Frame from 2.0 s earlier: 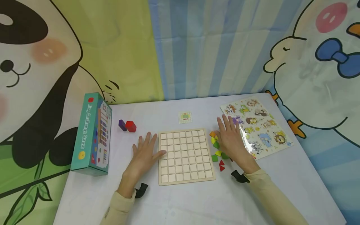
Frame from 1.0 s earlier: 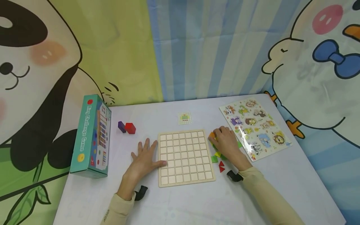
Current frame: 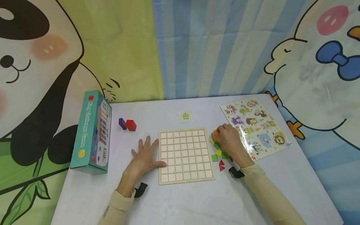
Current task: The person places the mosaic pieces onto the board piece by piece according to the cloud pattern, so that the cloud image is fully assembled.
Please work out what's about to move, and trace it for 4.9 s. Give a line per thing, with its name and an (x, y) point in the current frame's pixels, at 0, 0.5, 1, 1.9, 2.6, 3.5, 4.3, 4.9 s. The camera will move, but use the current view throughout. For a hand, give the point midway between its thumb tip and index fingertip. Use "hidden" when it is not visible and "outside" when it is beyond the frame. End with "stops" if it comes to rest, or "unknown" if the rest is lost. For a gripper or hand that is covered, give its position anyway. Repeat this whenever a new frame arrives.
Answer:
orange square tile: (216, 133) (197, 133) (185, 138) stops
right hand: (214, 134) (195, 134) (183, 139) (181, 141) (185, 140) (226, 135) (231, 147) (233, 147)

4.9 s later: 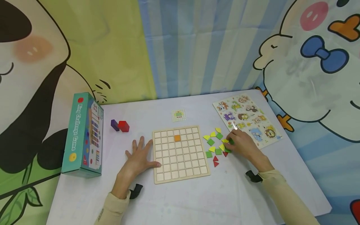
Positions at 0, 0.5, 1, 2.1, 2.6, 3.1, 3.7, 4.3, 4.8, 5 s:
yellow quarter-circle tile: (225, 141) (218, 136) (196, 135) (183, 137) stops
right hand: (225, 143) (217, 139) (196, 137) (183, 140) (184, 139) (190, 138) (215, 134) stops

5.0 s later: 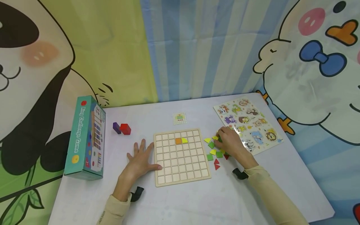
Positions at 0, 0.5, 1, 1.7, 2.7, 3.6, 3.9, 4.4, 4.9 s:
yellow quarter-circle tile: (215, 138) (215, 137) (207, 138) (193, 144) stops
right hand: (215, 139) (215, 139) (206, 140) (192, 146) (195, 146) (222, 144) (223, 149) stops

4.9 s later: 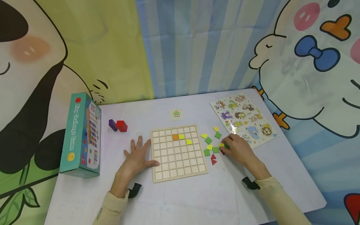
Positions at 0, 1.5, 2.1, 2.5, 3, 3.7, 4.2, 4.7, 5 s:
yellow quarter-circle tile: (222, 145) (218, 145) (202, 144) (192, 148) stops
right hand: (220, 147) (218, 147) (200, 146) (192, 149) (189, 149) (189, 149) (189, 149) (189, 148) (196, 144)

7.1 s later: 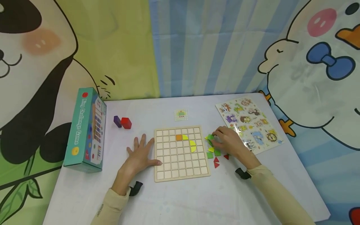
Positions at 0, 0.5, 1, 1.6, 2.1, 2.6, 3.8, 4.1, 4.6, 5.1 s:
green square tile: (210, 137) (190, 138) (186, 142) stops
green square tile: (233, 142) (233, 142) (233, 142) (233, 142) (233, 142) hidden (233, 144) (233, 144) (230, 141) (214, 137)
right hand: (211, 139) (190, 140) (186, 144) (186, 144) (194, 142) (217, 141) (230, 144) (232, 145) (228, 142) (212, 139)

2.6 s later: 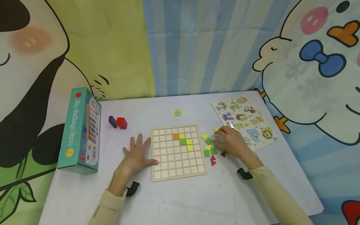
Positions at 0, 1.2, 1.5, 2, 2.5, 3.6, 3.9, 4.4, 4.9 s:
green square tile: hidden (230, 142) (230, 142) (227, 139) (211, 136) (185, 147) stops
right hand: (213, 139) (226, 143) (229, 143) (225, 141) (209, 137) (181, 149) (181, 150) (185, 148) (203, 145)

